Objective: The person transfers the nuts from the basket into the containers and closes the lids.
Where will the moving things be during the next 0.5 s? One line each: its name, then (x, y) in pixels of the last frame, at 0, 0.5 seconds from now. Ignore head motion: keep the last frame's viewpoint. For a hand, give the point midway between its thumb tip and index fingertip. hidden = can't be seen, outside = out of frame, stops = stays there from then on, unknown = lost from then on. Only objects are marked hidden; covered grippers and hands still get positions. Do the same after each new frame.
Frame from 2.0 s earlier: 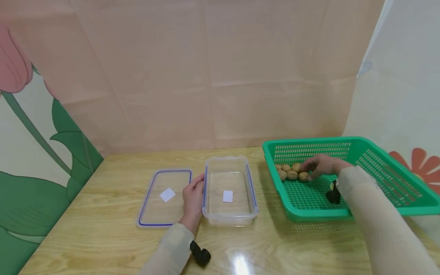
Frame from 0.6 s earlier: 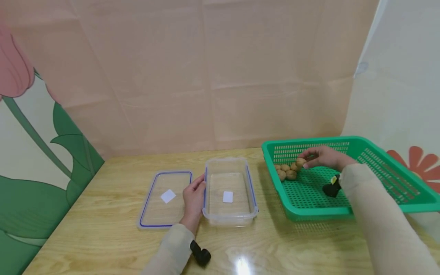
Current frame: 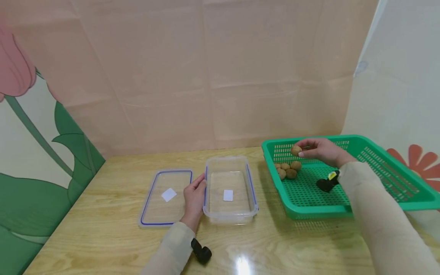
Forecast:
brown walnut: (296, 150) (283, 143)
right hand: (305, 151) (291, 145)

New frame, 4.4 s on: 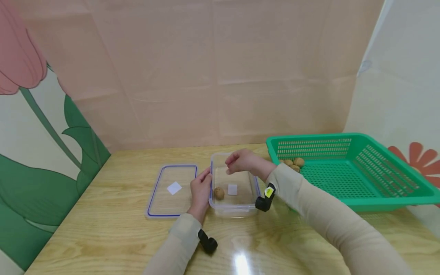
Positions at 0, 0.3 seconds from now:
right hand: (235, 169) (248, 153)

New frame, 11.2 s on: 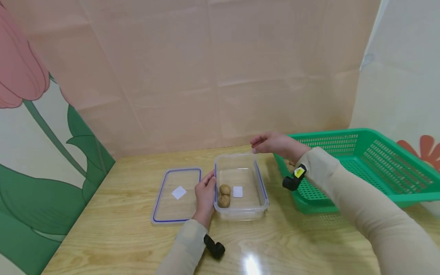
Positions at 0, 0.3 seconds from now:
right hand: (259, 148) (271, 144)

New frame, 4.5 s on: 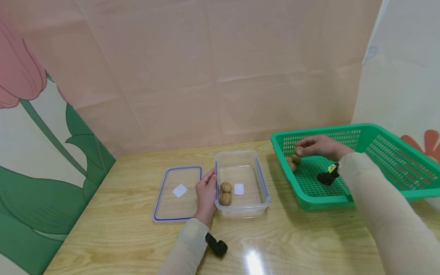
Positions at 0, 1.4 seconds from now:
brown walnut: (300, 151) (280, 133)
right hand: (305, 150) (286, 132)

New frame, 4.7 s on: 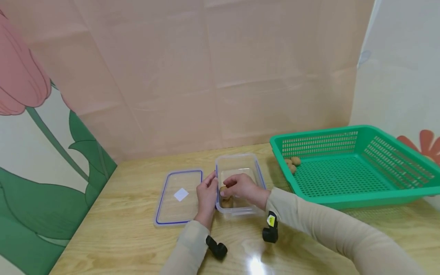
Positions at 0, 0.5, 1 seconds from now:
right hand: (230, 189) (233, 172) (257, 144)

